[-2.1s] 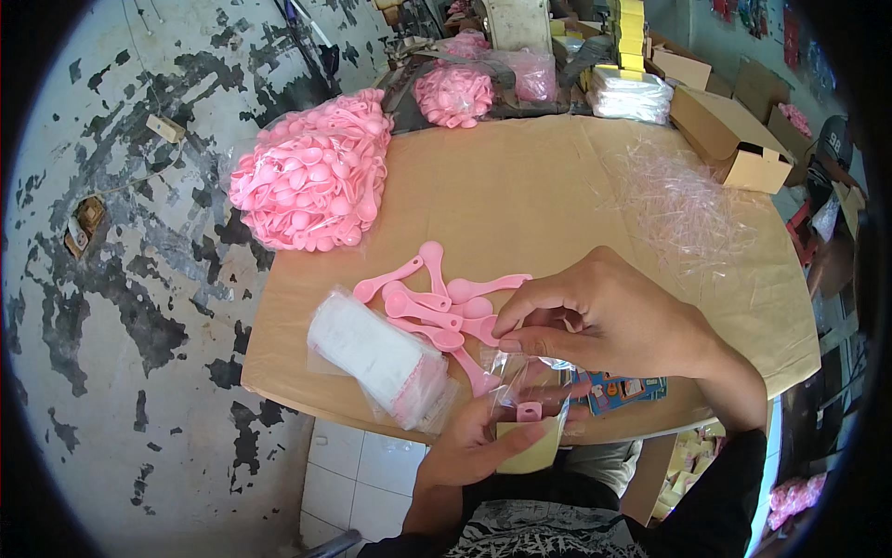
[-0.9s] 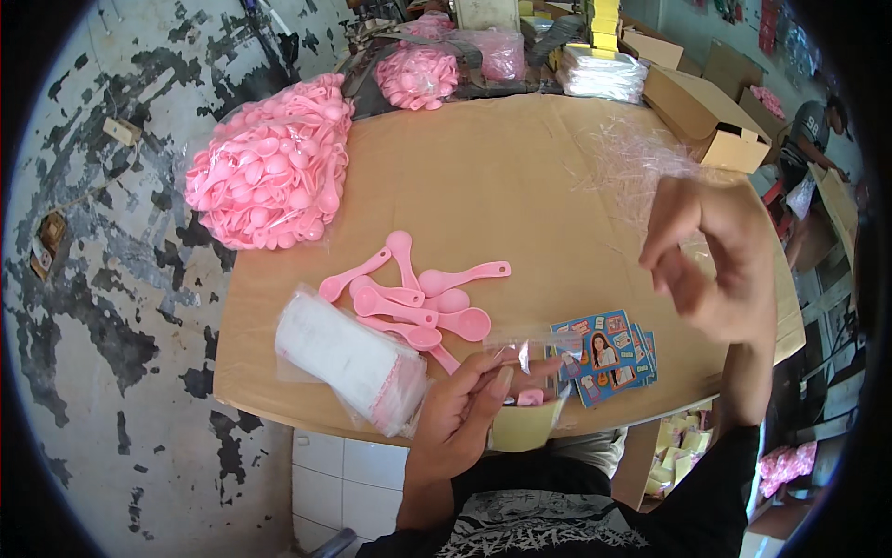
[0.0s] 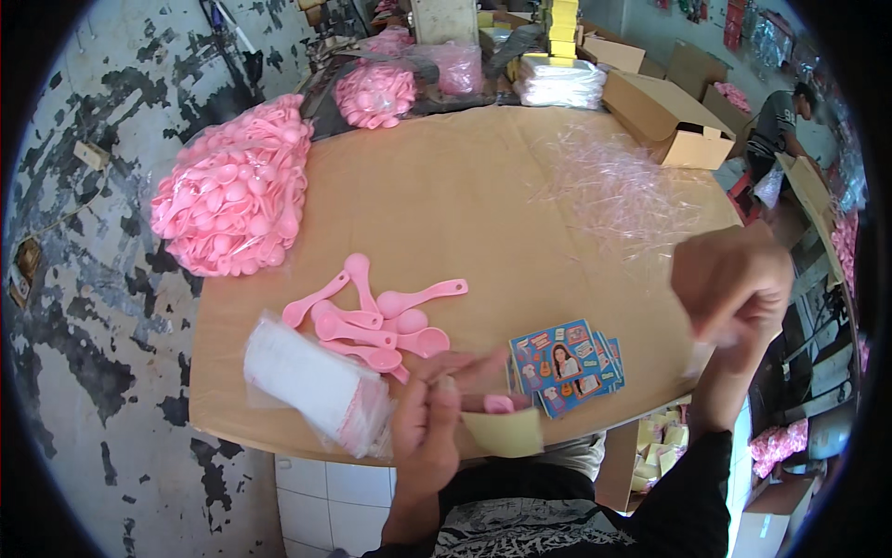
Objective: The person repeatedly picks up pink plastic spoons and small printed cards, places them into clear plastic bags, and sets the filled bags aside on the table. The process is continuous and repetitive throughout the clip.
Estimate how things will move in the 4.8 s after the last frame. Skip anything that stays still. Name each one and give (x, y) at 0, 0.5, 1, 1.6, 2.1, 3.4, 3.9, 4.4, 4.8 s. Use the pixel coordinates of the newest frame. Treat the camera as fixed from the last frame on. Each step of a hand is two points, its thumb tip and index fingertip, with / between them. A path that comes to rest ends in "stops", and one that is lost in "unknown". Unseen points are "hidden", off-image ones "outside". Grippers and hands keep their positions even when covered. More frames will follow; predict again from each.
clear bag with card and pink spoon: (499, 413) (478, 383) (499, 379) (511, 397) (510, 388) hidden hidden hidden hidden
left hand: (447, 380)/(467, 359) (418, 351)/(441, 329) (464, 346)/(485, 329) (476, 368)/(496, 349) (484, 369)/(481, 363) unknown
right hand: (673, 329)/(678, 312) (622, 263)/(609, 238) (522, 354)/(505, 341) (558, 356)/(536, 361) (573, 331)/(552, 346) (687, 361)/(682, 346) (704, 395)/(697, 381) (431, 365)/(428, 347) (351, 372)/(365, 355)

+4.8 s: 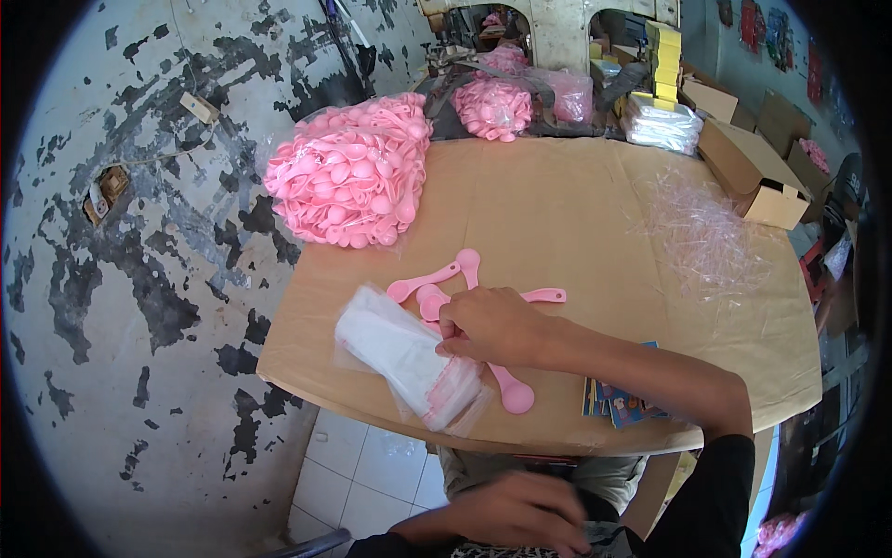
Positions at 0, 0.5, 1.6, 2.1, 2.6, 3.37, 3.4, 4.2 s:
clear plastic bag: (410, 357) (428, 312) (531, 418) (559, 414) (580, 416) (495, 364) (489, 363) (498, 371)
blue printed card: (630, 405) (630, 405) (627, 370) (626, 368) (641, 321) (624, 322) (623, 325) (608, 341)
left hand: (565, 539)/(567, 534) (432, 387)/(440, 372) (556, 360)/(576, 335) (552, 362)/(579, 341) (582, 381)/(587, 358) (543, 349)/(529, 318) stops
right hand: (449, 350)/(465, 338) (490, 300)/(487, 295) (640, 364)/(640, 342) (645, 343)/(645, 333) (667, 312)/(669, 305) (652, 325)/(647, 314) (652, 327)/(647, 316) (630, 346)/(630, 335)

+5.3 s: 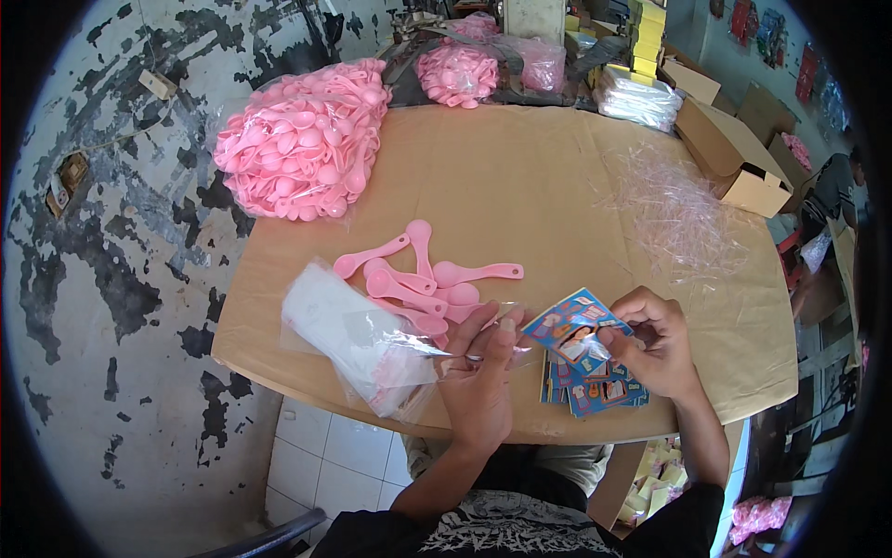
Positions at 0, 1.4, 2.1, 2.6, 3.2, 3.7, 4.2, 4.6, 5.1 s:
clear plastic bag: (425, 352) (323, 395) (327, 380) (482, 318) (493, 330) (515, 365) (501, 370) (495, 371) (524, 386)
blue printed card: (577, 332) (297, 406) (311, 388) (459, 329) (495, 346) (512, 384) (497, 389) (489, 397) (521, 411)
pink plastic spoon: (421, 247) (421, 247) (478, 287) (542, 348) (527, 267) (508, 340) (498, 355) (490, 353) (524, 378)
left hand: (499, 329)/(490, 303) (367, 401)/(335, 364) (379, 376)/(337, 341) (447, 406)/(473, 293) (520, 352)/(518, 317) (525, 391)/(546, 361) (515, 396)/(527, 359) (506, 398)/(524, 367) (514, 367)/(527, 330)
right hand: (604, 333)/(609, 321) (460, 304)/(464, 294) (516, 283)/(505, 276) (594, 314)/(599, 291) (548, 261)/(557, 225) (535, 304)/(514, 240) (551, 279)/(539, 217) (563, 286)/(548, 224) (540, 317)/(519, 279)

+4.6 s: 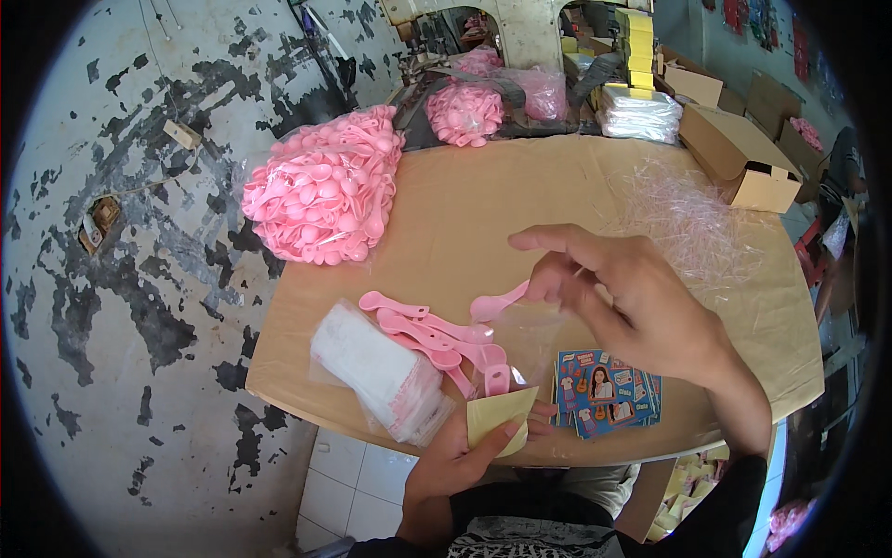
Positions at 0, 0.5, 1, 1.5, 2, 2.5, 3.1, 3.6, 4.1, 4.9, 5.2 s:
clear plastic bag: (505, 398) (524, 410) (522, 407) (524, 404) (507, 384) (511, 382) (516, 383) (536, 400) (542, 390) hidden hidden
blue printed card: (499, 421) (526, 434) (520, 434) (518, 430) (500, 412) (513, 401) (512, 401) (535, 407) (538, 402) hidden hidden
pink plastic spoon: (496, 381) (524, 402) (523, 401) (518, 406) (499, 371) (503, 365) (512, 359) (536, 365) (542, 358) hidden hidden
left hand: (515, 422)/(533, 393) (518, 392)/(530, 358) (499, 375)/(495, 326) (508, 385)/(518, 347) (480, 343)/(503, 331) (481, 344)/(515, 326) (493, 348)/(519, 332) (498, 376)/(529, 360) (529, 381)/(523, 363) unknown
right hand: (550, 316)/(532, 260) (534, 345)/(510, 312) (539, 351)/(530, 327) (547, 343)/(555, 330) (720, 238)/(713, 225) (532, 367)/(524, 339) (544, 358)/(530, 345) (591, 368)/(569, 369) (606, 359)/(587, 355) (688, 408)/(688, 387) (420, 364)/(430, 341)

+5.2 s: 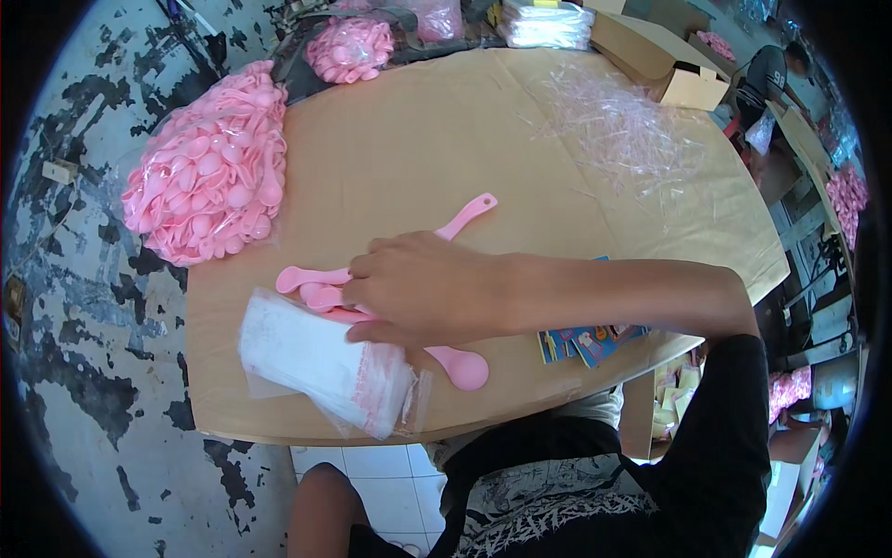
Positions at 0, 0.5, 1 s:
clear plastic bag: (325, 363) (319, 360) (282, 334)
right hand: (369, 341)/(370, 309) (352, 354)/(348, 311) (344, 313)/(358, 303)

